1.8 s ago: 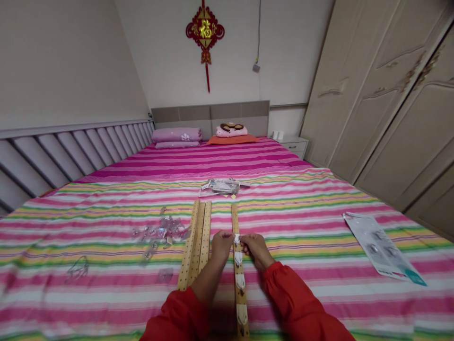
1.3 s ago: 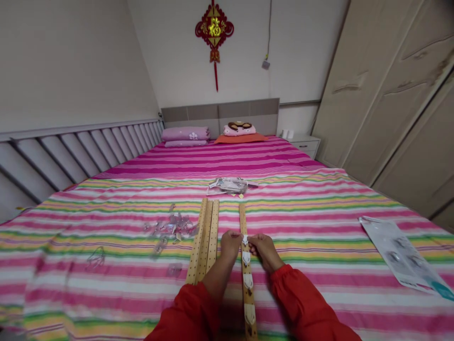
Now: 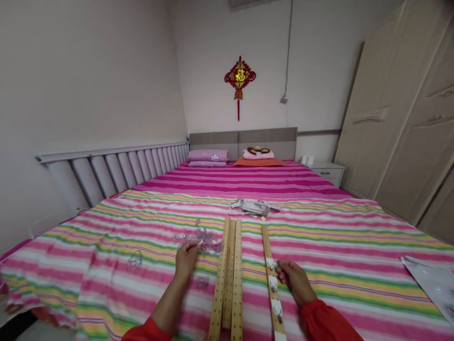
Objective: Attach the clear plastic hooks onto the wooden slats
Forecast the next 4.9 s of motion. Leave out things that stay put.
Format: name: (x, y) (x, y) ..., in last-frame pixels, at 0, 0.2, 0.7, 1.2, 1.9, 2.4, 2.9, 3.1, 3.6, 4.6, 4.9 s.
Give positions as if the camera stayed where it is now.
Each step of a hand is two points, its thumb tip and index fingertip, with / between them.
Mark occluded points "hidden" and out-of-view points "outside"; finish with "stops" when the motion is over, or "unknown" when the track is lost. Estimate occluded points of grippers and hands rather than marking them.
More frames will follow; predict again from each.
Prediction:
white adhesive hook: (200, 243) (208, 239) (258, 254) (270, 244) (268, 248) stops
white adhesive hook: hidden hidden hidden hidden hidden hidden hidden hidden (198, 240) (224, 235) (247, 237)
left hand: (201, 245)/(199, 245) (207, 243)/(203, 241) (256, 251)/(253, 251) (273, 241)/(266, 239) (267, 245)/(265, 243) (266, 248)/(265, 244) unknown
right hand: (277, 259)/(280, 267) (278, 259)/(281, 265) (271, 250)/(269, 254) (275, 243)/(276, 248) (271, 245)/(275, 250) (270, 246)/(274, 251) (271, 244)/(275, 254) (273, 245)/(275, 254) (273, 246)/(275, 254) (276, 244)/(278, 252) (266, 242)/(267, 247)

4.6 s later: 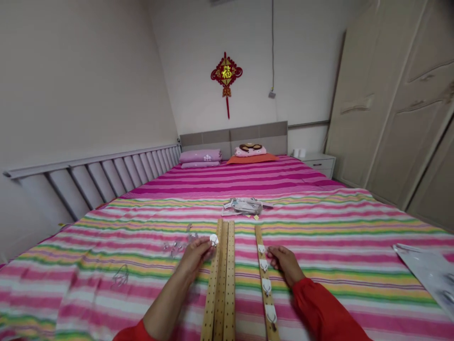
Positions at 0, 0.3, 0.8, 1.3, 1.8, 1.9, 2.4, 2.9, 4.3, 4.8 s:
white adhesive hook: (214, 241) (236, 241) (257, 249) (263, 248) (260, 246) (259, 244) (259, 237) (260, 235) (259, 240) (260, 247)
left hand: (213, 242)/(210, 240) (236, 244)/(236, 235) (255, 251)/(253, 235) (265, 250)/(261, 244) (266, 243)/(259, 245) (264, 240)/(258, 241) (264, 232)/(259, 233) (262, 231)/(258, 230) (260, 236)/(258, 237) (256, 227)/(255, 226)
right hand: (268, 245)/(271, 252) (257, 245)/(258, 250) (256, 253)/(260, 245) (263, 251)/(261, 248) (263, 247)/(261, 248) (265, 240)/(264, 244) (263, 232)/(265, 236) (264, 232)/(264, 234) (263, 236)/(260, 237) (263, 236)/(260, 234)

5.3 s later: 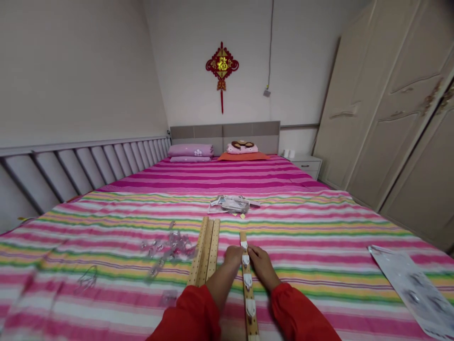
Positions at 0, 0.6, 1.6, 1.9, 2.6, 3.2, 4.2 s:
clear plastic hook: (170, 297) hidden (163, 288) (189, 278) (241, 275) (243, 239) (242, 236)
left hand: (249, 241)/(247, 239) (195, 275)/(198, 271) (157, 286)/(157, 290) (184, 278)/(180, 278) (239, 265)/(233, 271) (243, 236)/(240, 233) (240, 237)/(238, 235)
right hand: (247, 246)/(242, 248) (252, 257)/(250, 262) (246, 262)/(247, 270) (227, 279)/(227, 282) (245, 273)/(245, 277) (246, 236)/(247, 240) (245, 234)/(247, 239)

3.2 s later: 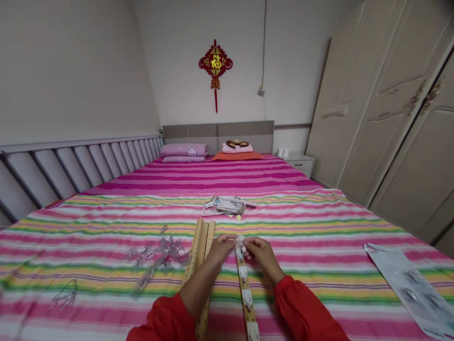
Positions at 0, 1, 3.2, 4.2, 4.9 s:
wooden slat with white hooks: (245, 286) (245, 286) hidden (319, 293) (334, 297)
white adhesive hook: (243, 273) (243, 273) hidden (303, 256) (319, 264)
white adhesive hook: (240, 256) (240, 256) hidden (295, 238) (310, 246)
white adhesive hook: (240, 248) (240, 248) hidden (289, 225) (303, 233)
clear plastic hook: (240, 243) (238, 240) hidden (285, 216) (298, 224)
left hand: (239, 240)/(236, 237) (236, 240)/(234, 237) (159, 315)/(160, 307) (159, 324)/(160, 315) (159, 324)/(158, 316)

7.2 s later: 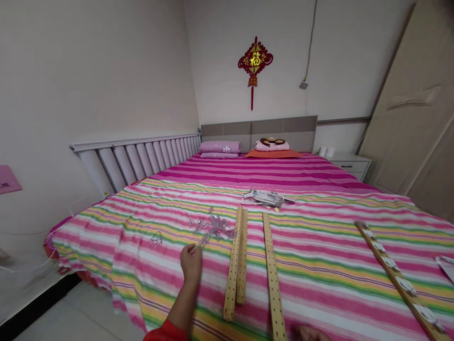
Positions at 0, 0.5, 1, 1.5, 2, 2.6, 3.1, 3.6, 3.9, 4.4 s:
clear plastic hook: (201, 244) (208, 251) (212, 260) (218, 264) (220, 261) (224, 267) (229, 268) (248, 284) (256, 282) (268, 298)
clear plastic hook: hidden hidden (210, 263) (213, 265) (214, 263) (216, 255) (219, 254) (222, 260) stops
left hand: (199, 246)/(196, 245) (205, 260)/(206, 258) (203, 264)/(201, 266) (207, 265)/(205, 269) (209, 261)/(205, 266) (218, 266)/(216, 268) (211, 257)/(209, 248) (216, 258)/(212, 246) (213, 254)/(215, 249) (262, 295)/(259, 304)

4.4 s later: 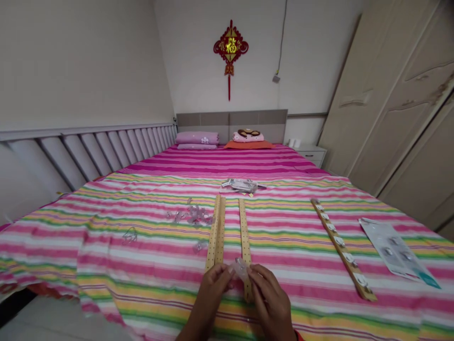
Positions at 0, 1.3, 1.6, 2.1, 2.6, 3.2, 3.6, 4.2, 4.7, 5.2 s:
clear plastic hook: (240, 269) (251, 286) (252, 280) (250, 280) (250, 284) stops
clear plastic hook: (201, 245) (201, 245) (201, 245) (201, 245) (201, 245) (201, 245) (201, 245) (201, 245) (202, 247) (244, 266)
left hand: (234, 268)/(232, 276) (246, 281)/(244, 288) (248, 273)/(245, 279) (247, 273)/(244, 277) (246, 273)/(244, 277) (242, 265)/(241, 278) (245, 265)/(242, 278) (219, 253)/(220, 256) (200, 249)/(201, 249) (229, 263)/(237, 264)
right hand: (256, 284)/(245, 272) (260, 287)/(255, 288) (258, 281)/(257, 283) (254, 278)/(256, 286) (254, 278)/(256, 285) (255, 276)/(257, 286) (249, 266)/(258, 275) (252, 263)/(259, 277) (254, 265)/(257, 274) (259, 254)/(252, 268)

